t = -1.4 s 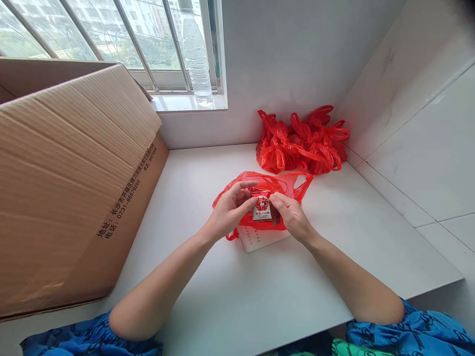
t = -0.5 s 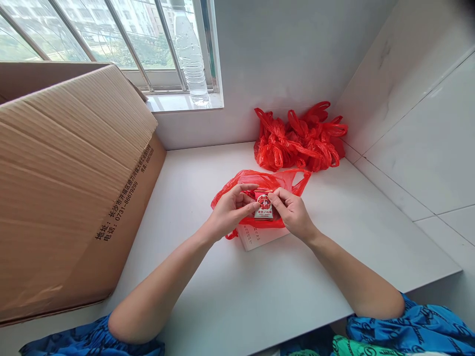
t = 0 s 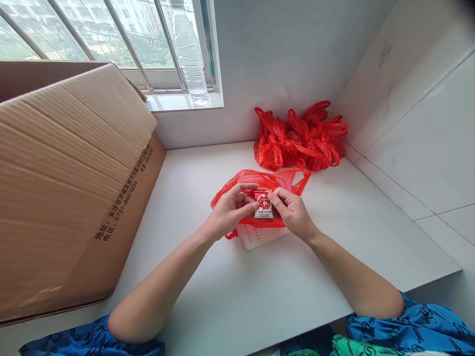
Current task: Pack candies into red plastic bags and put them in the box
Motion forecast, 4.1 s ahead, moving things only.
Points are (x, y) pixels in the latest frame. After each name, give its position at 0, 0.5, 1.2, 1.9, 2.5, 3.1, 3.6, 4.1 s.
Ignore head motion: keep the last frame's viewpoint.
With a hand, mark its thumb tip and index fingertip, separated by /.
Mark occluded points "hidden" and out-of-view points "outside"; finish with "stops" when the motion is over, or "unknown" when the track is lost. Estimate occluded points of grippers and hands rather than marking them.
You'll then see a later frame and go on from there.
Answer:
red and white candy packet: (263, 205) (255, 192) (261, 198) (258, 196) (258, 196) hidden hidden hidden
left hand: (261, 203)/(259, 190) (246, 204)/(251, 192) (254, 213)/(259, 205) (257, 214)/(256, 208) (258, 215)/(255, 209) (256, 206)/(250, 202) (258, 203)/(250, 212) (251, 197)/(252, 190)
right hand: (270, 194)/(270, 207) (279, 202)/(274, 198) (280, 201)/(277, 189) (283, 192)/(279, 186) (276, 194)/(275, 192) (264, 200)/(260, 196) (265, 203)/(263, 200) (274, 194)/(268, 188)

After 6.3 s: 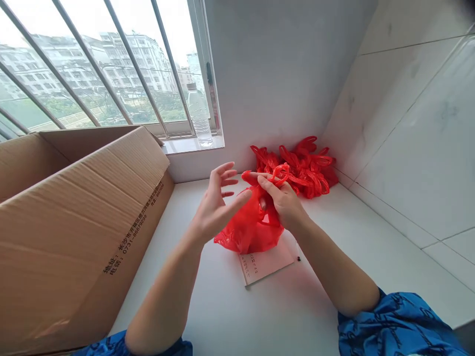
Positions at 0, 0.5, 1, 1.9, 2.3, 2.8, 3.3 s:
red plastic bag with candies: (249, 222) (250, 221) (245, 228) (240, 229) (245, 231) stops
left hand: (250, 195)/(240, 168) (246, 190)/(252, 180) (247, 190)/(256, 190) (225, 216)/(223, 207) (244, 235)/(238, 209) (244, 236)/(239, 212) (245, 236)/(240, 213)
right hand: (258, 179)/(245, 178) (252, 195)/(246, 186) (255, 196)/(262, 201) (262, 228)/(257, 200) (242, 235)/(245, 201) (242, 238)/(243, 209) (241, 238)/(242, 211)

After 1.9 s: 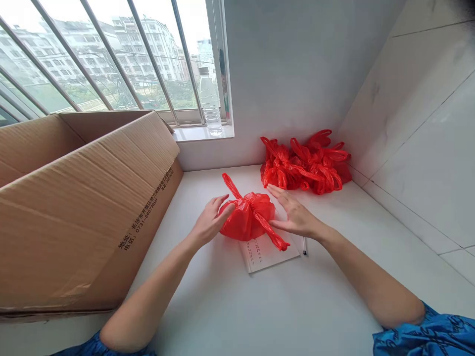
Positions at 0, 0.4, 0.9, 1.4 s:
left hand: (232, 203)/(231, 195) (250, 223)/(244, 198) (250, 225)/(246, 201) (250, 225)/(246, 202)
right hand: (269, 218)/(266, 189) (248, 223)/(252, 190) (247, 226)/(249, 198) (247, 226)/(249, 201)

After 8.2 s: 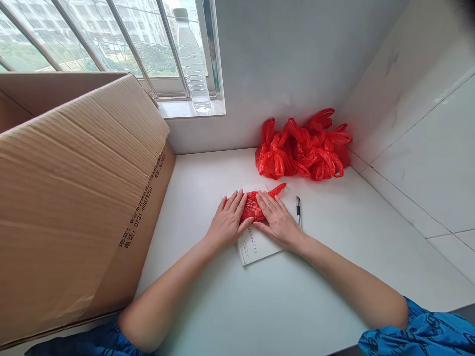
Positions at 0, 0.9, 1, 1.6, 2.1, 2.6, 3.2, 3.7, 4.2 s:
knotted red plastic bag: hidden (252, 215) (255, 214) (267, 222) (265, 218) (269, 221) (267, 221) (270, 218) (270, 216)

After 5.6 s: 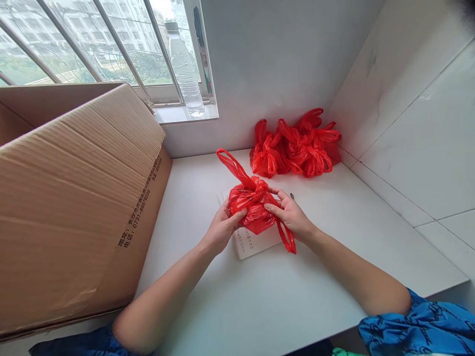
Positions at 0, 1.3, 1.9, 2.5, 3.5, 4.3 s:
left hand: (250, 208)/(247, 192) (254, 214)/(254, 200) (255, 218)/(252, 200) (251, 208)/(243, 195) (243, 205)/(241, 195) (254, 209)/(247, 195)
right hand: (266, 204)/(263, 188) (263, 207)/(262, 189) (268, 204)/(264, 189) (261, 217)/(257, 194) (263, 220)/(264, 183) (263, 222)/(259, 187)

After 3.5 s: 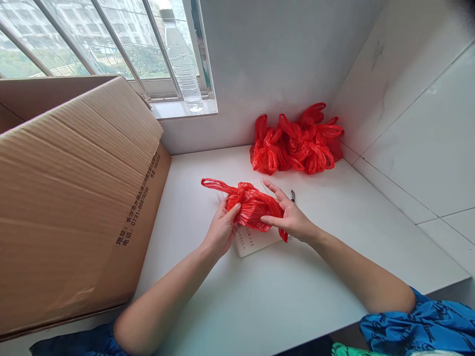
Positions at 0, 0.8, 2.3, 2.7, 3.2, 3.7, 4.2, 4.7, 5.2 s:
knotted red plastic bag: (253, 208) (255, 208) (258, 210) (259, 209) (254, 205) (255, 201) (253, 210) (250, 210) (251, 218)
left hand: (243, 202)/(241, 193) (254, 207)/(247, 192) (262, 217)/(252, 195) (266, 223)/(252, 192) (263, 218)/(247, 190) (240, 203)/(237, 194) (243, 215)/(245, 203) (231, 205)/(235, 205) (239, 204)/(239, 201)
right hand: (263, 218)/(264, 180) (263, 220)/(260, 184) (265, 201)/(261, 204) (265, 201)/(262, 202) (265, 202)/(263, 200) (273, 213)/(269, 208) (257, 219)/(252, 205) (271, 214)/(273, 216) (259, 207)/(260, 207)

